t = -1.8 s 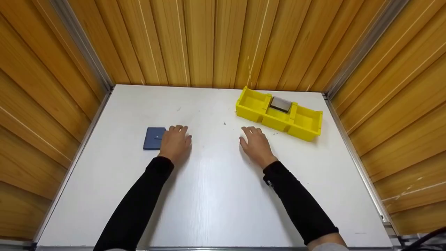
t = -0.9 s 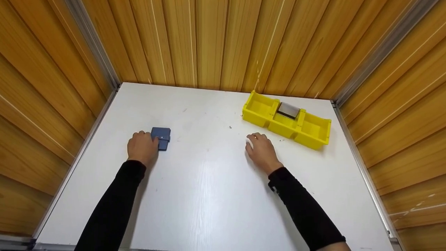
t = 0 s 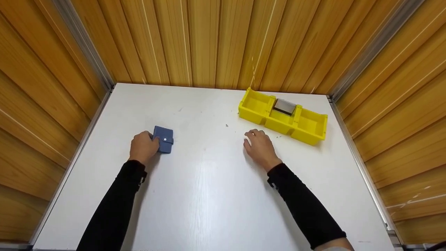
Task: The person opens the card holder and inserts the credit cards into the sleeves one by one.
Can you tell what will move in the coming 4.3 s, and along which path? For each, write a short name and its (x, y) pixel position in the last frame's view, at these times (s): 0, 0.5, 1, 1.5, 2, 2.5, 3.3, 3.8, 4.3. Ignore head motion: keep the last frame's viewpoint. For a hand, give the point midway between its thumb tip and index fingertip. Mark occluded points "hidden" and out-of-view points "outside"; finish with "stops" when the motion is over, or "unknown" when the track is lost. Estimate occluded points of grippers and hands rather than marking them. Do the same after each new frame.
blue card holder: (162, 139) (181, 142) (208, 139) (226, 139) (229, 139) (226, 141) (221, 138) (225, 137) (226, 138)
left hand: (159, 141) (178, 142) (204, 140) (223, 142) (226, 142) (224, 144) (218, 143) (221, 142) (222, 142)
right hand: (249, 139) (248, 141) (240, 142) (235, 145) (236, 145) (236, 146) (246, 141) (248, 139) (247, 137)

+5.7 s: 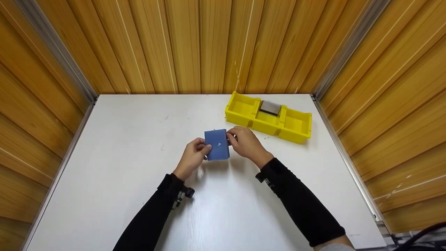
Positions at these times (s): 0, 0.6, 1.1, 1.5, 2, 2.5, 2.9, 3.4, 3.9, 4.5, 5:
blue card holder: (217, 144) (217, 145) (219, 146) (221, 148) (225, 151) (225, 156) (221, 160) (220, 161) (220, 162) (218, 165) (218, 165)
left hand: (214, 148) (213, 150) (216, 149) (216, 148) (214, 149) (209, 150) (209, 152) (210, 153) (210, 153) (208, 158) (207, 158)
right hand: (230, 139) (229, 139) (230, 142) (231, 143) (233, 145) (234, 148) (234, 149) (233, 150) (234, 150) (234, 154) (234, 155)

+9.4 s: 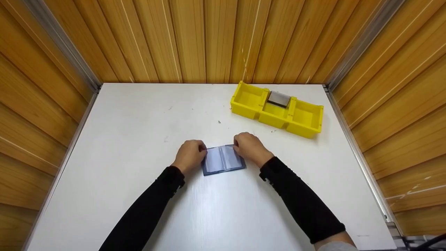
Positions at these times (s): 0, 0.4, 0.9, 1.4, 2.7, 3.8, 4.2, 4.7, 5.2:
right hand: (239, 150) (240, 151) (238, 149) (233, 147) (228, 149) (228, 149) (231, 150) (236, 146) (251, 128)

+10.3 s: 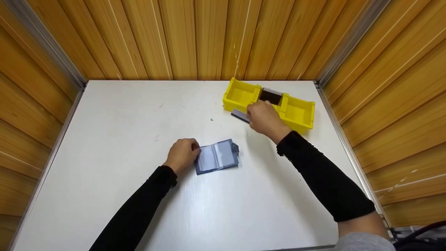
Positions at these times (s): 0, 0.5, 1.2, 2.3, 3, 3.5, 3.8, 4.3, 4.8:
gray card with black magnetic stripe: (242, 116) (229, 129) (222, 137) (224, 150) (223, 151) (221, 151) (219, 152) stops
right hand: (252, 119) (240, 133) (233, 141) (232, 151) (231, 153) (232, 154) (229, 155) stops

